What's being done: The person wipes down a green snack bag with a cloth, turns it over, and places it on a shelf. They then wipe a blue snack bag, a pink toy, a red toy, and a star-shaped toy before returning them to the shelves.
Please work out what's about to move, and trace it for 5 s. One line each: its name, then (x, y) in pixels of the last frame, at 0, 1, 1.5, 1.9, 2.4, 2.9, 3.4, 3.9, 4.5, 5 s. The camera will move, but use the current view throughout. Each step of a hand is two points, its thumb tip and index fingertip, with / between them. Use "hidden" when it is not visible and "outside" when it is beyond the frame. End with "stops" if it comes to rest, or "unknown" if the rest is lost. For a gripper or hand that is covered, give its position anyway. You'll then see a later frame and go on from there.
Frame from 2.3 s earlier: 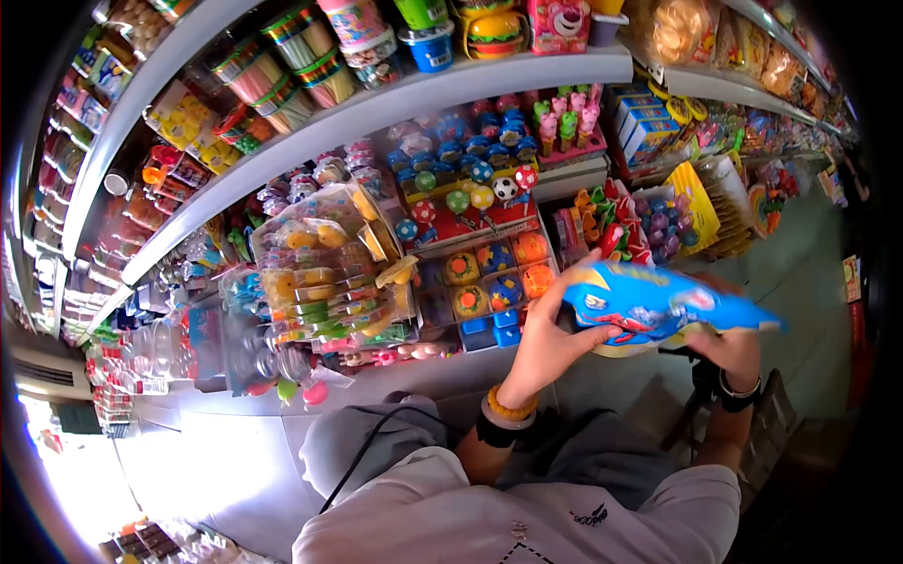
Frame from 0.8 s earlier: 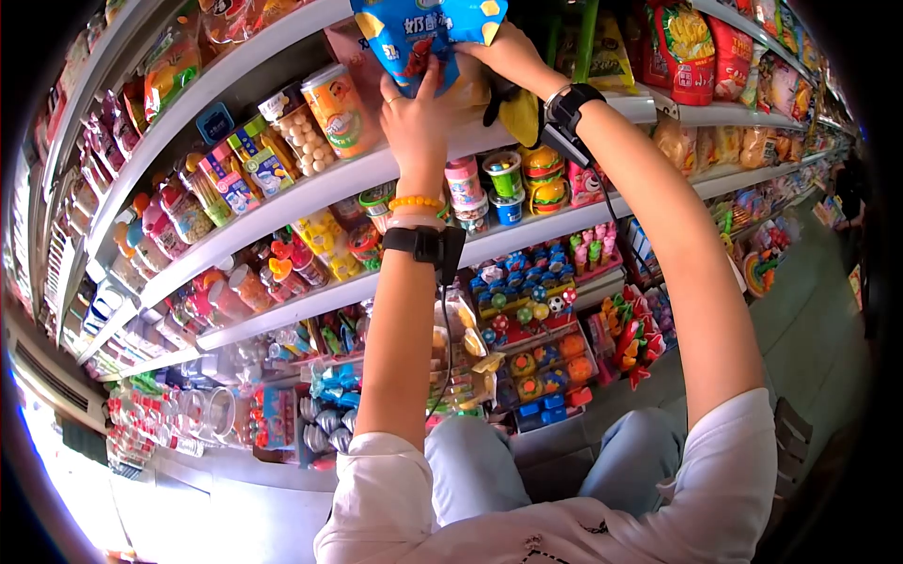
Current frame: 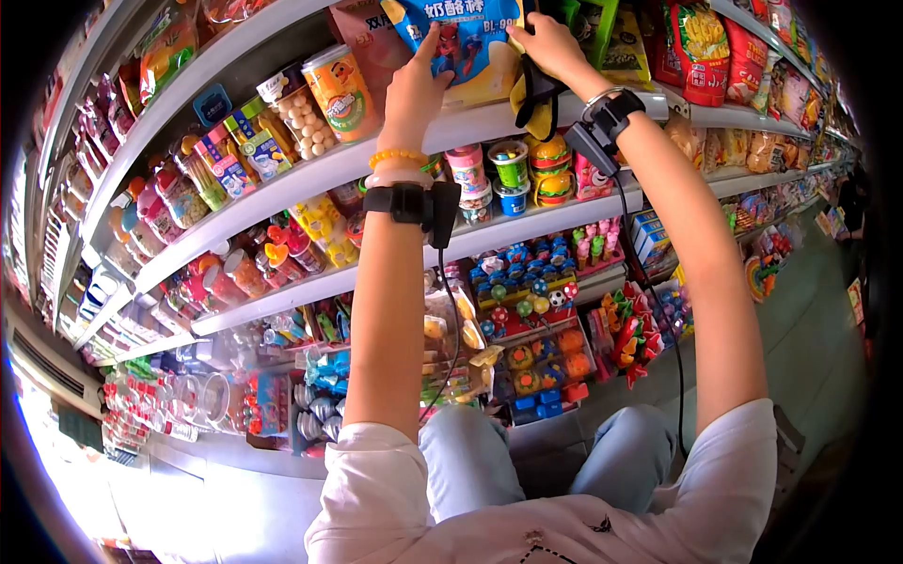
blue snack bag: (459, 42) (587, 114) hidden hidden hidden hidden hidden hidden hidden hidden
black and yellow cloth: (536, 96) (683, 208) (661, 229) (656, 346) (774, 424) (746, 386) (707, 340) (653, 288) (624, 261) (628, 253)
small wooden chair: (787, 451) (787, 451) (774, 453) (763, 455) (749, 456) (746, 461) (741, 410) (771, 328) stops
left hand: (449, 77)/(434, 26) (544, 39)/outside (794, 328)/(813, 266) (740, 513)/(750, 494) (690, 491)/(682, 481) (665, 470)/(705, 449) (663, 467)/(700, 449) (668, 389)/(689, 357) (744, 265)/(747, 242) (632, 284)/(629, 272)
right hand: (508, 31)/(523, 27) (715, 136)/(715, 124) (685, 197)/(668, 185) (664, 314)/(651, 313) (762, 437)/(785, 408) (772, 427)/(787, 407) (765, 384)/(773, 361) (642, 273)/(636, 244) (607, 242)/(604, 223) (614, 238)/(610, 225)

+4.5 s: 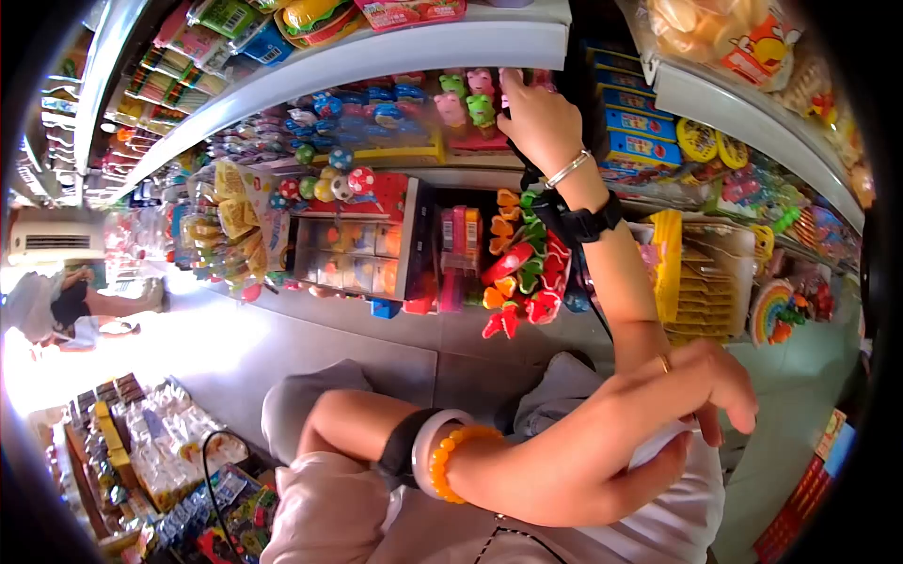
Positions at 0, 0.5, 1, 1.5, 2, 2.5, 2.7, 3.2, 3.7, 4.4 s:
black and yellow cloth: (528, 158) (545, 146) (520, 168) (522, 167) (522, 154) (511, 233) (512, 214) (552, 191) (429, 203) (520, 176)
pink bear-topped candy tube toy: (511, 102) (529, 105) (511, 115) (514, 116) (520, 108) (502, 182) (454, 178) (471, 186) (465, 163) (496, 179)
left hand: (672, 441)/(737, 421) (516, 205)/(517, 182) (514, 194)/(508, 170) (514, 185)/(506, 166) (508, 191)/(507, 170) (478, 233)/(475, 199) (404, 217)/(471, 208) (425, 216)/(489, 206) (413, 220)/(457, 197) (485, 242)/(473, 201)
right hand: (502, 112)/(509, 76) (523, 110)/(527, 84) (496, 133)/(515, 102) (502, 128)/(513, 103) (511, 110)/(526, 88) (492, 196)/(502, 134) (509, 171)/(532, 113) (606, 155)/(610, 117) (417, 269)/(415, 248) (513, 137)/(506, 125)

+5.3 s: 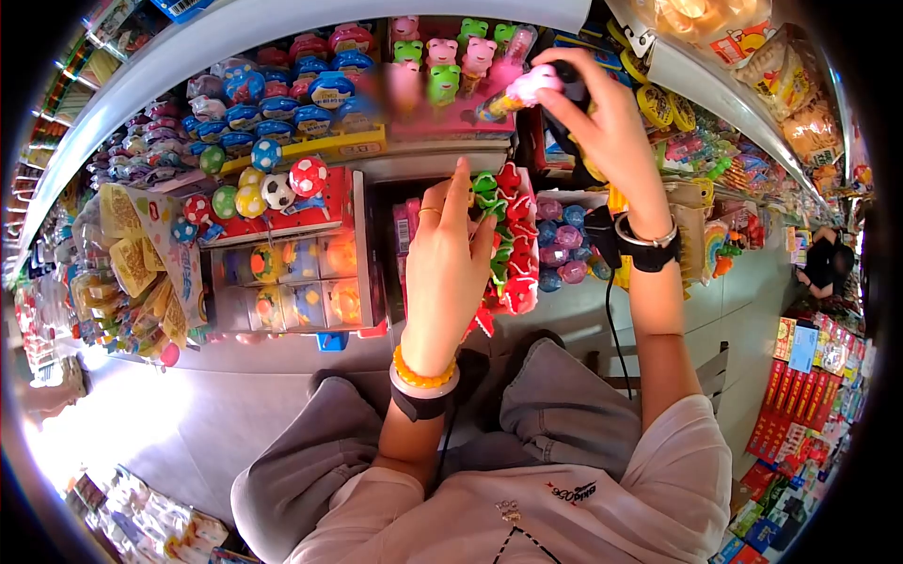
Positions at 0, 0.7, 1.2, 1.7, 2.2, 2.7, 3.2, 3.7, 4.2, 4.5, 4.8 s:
black and yellow cloth: (571, 120) (530, 149) (512, 89) (590, 126) (550, 123) (524, 121) (531, 132) (594, 260) (571, 274) (568, 273) (600, 180)
pink bear-topped candy tube toy: (519, 94) (480, 94) stops
pink toy with clear candy capsule: (511, 59) (511, 59) (511, 59) (511, 59) (511, 59) (513, 58) (550, 71) (587, 176) (556, 192) (549, 194) (494, 172)
left hand: (485, 221)/(462, 164) outside/(449, 562) outside outside (521, 242)/(527, 217) (510, 177)/(512, 162) (507, 183)/(509, 179) (548, 240)/(553, 218) (558, 232)/(541, 216) (552, 234)/(527, 222) (506, 206)/(471, 198)
right hand: (538, 90)/(546, 65) (489, 93)/(489, 63) (500, 84)/(508, 38) (591, 84)/(588, 65) (543, 68)/(552, 36) (504, 84)/(528, 60) (528, 87)/(549, 63) (617, 199)/(542, 176) (551, 227)/(522, 160) (544, 229)/(518, 163) (617, 133)/(596, 88)

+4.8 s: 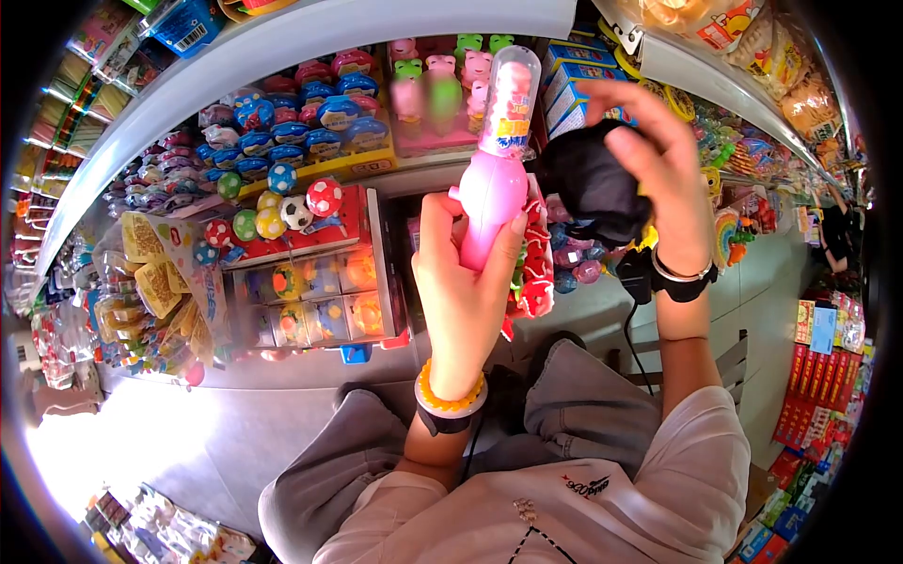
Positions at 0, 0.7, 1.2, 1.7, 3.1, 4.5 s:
black and yellow cloth: (597, 180) (594, 179) (596, 192) (590, 199) (627, 149) (621, 156)
pink toy with clear candy capsule: (494, 183) (533, 202) (518, 219) (515, 236) (496, 214) (491, 213)
left hand: (511, 213)/(478, 208) (539, 234)/(502, 216) (527, 241)/(467, 201) (522, 252)/(464, 215) (475, 238)/(489, 195) (474, 233)/(481, 190)
right hand: (608, 134)/(585, 92) (582, 135)/(566, 90) (575, 181)/(572, 129) (566, 180)/(584, 167) (685, 111)/(704, 77) (669, 114)/(684, 75)

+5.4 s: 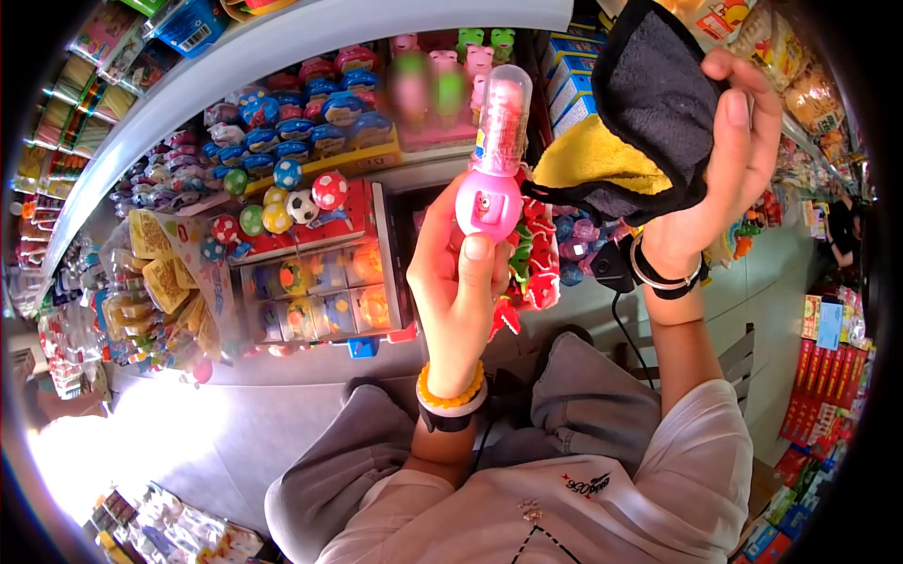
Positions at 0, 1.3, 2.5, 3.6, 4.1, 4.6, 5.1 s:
black and yellow cloth: (635, 127) (595, 181) (542, 146) hidden hidden hidden hidden
pink toy with clear candy capsule: (490, 200) (502, 201) (519, 71) (508, 73) stops
left hand: (468, 221)/(480, 182) (484, 224)/(434, 156) (577, 494)/(573, 505) (530, 307)/(508, 287) (513, 296)/(495, 287) (508, 295)/(490, 283) (504, 298)/(489, 276)
right hand: (744, 100)/(725, 52) (597, 158)/(575, 103) (506, 87)/(522, 65) (554, 193)/(544, 181) (532, 185)/(525, 162) (529, 188)/(525, 167) (542, 180)/(538, 163)

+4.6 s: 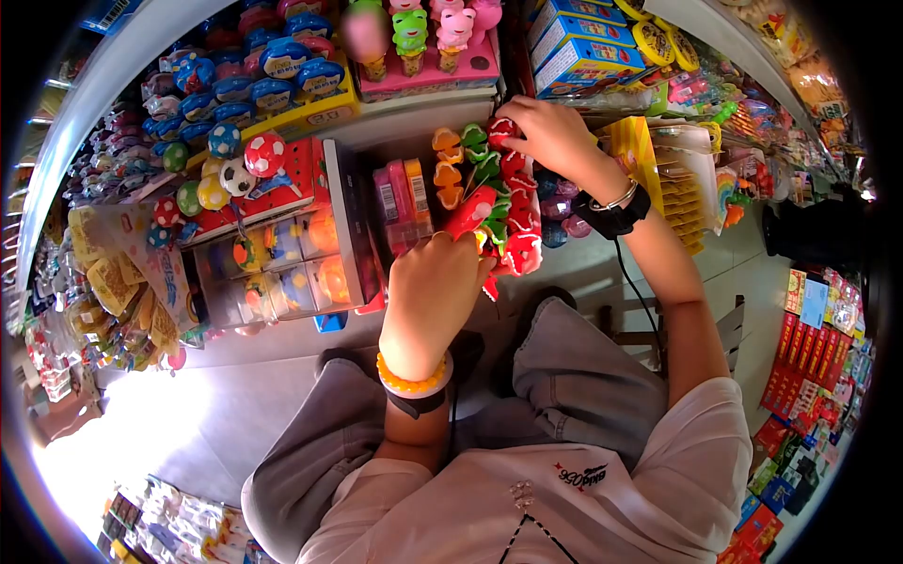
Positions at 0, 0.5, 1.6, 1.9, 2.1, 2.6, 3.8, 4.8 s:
black and yellow cloth: hidden hidden hidden hidden hidden hidden (690, 180) (648, 165)
red crocodile toy with green handle: (522, 252) (522, 252) (517, 250) (518, 252) (518, 253) (523, 252) (610, 187) (518, 155)
left hand: (485, 263)/(463, 249) (480, 267)/(461, 242) (465, 267)/(443, 264) (461, 268)/(442, 247) (460, 270)/(441, 248) (461, 271)/(442, 248) (579, 260)/(559, 189) (419, 182)/(543, 226)
right hand: (507, 140)/(503, 117) (523, 131)/(519, 112) (526, 261)/(530, 229) (532, 261)/(529, 232) (538, 264)/(532, 237) (554, 255)/(546, 237) (695, 121)/(675, 66) (656, 95)/(633, 57)

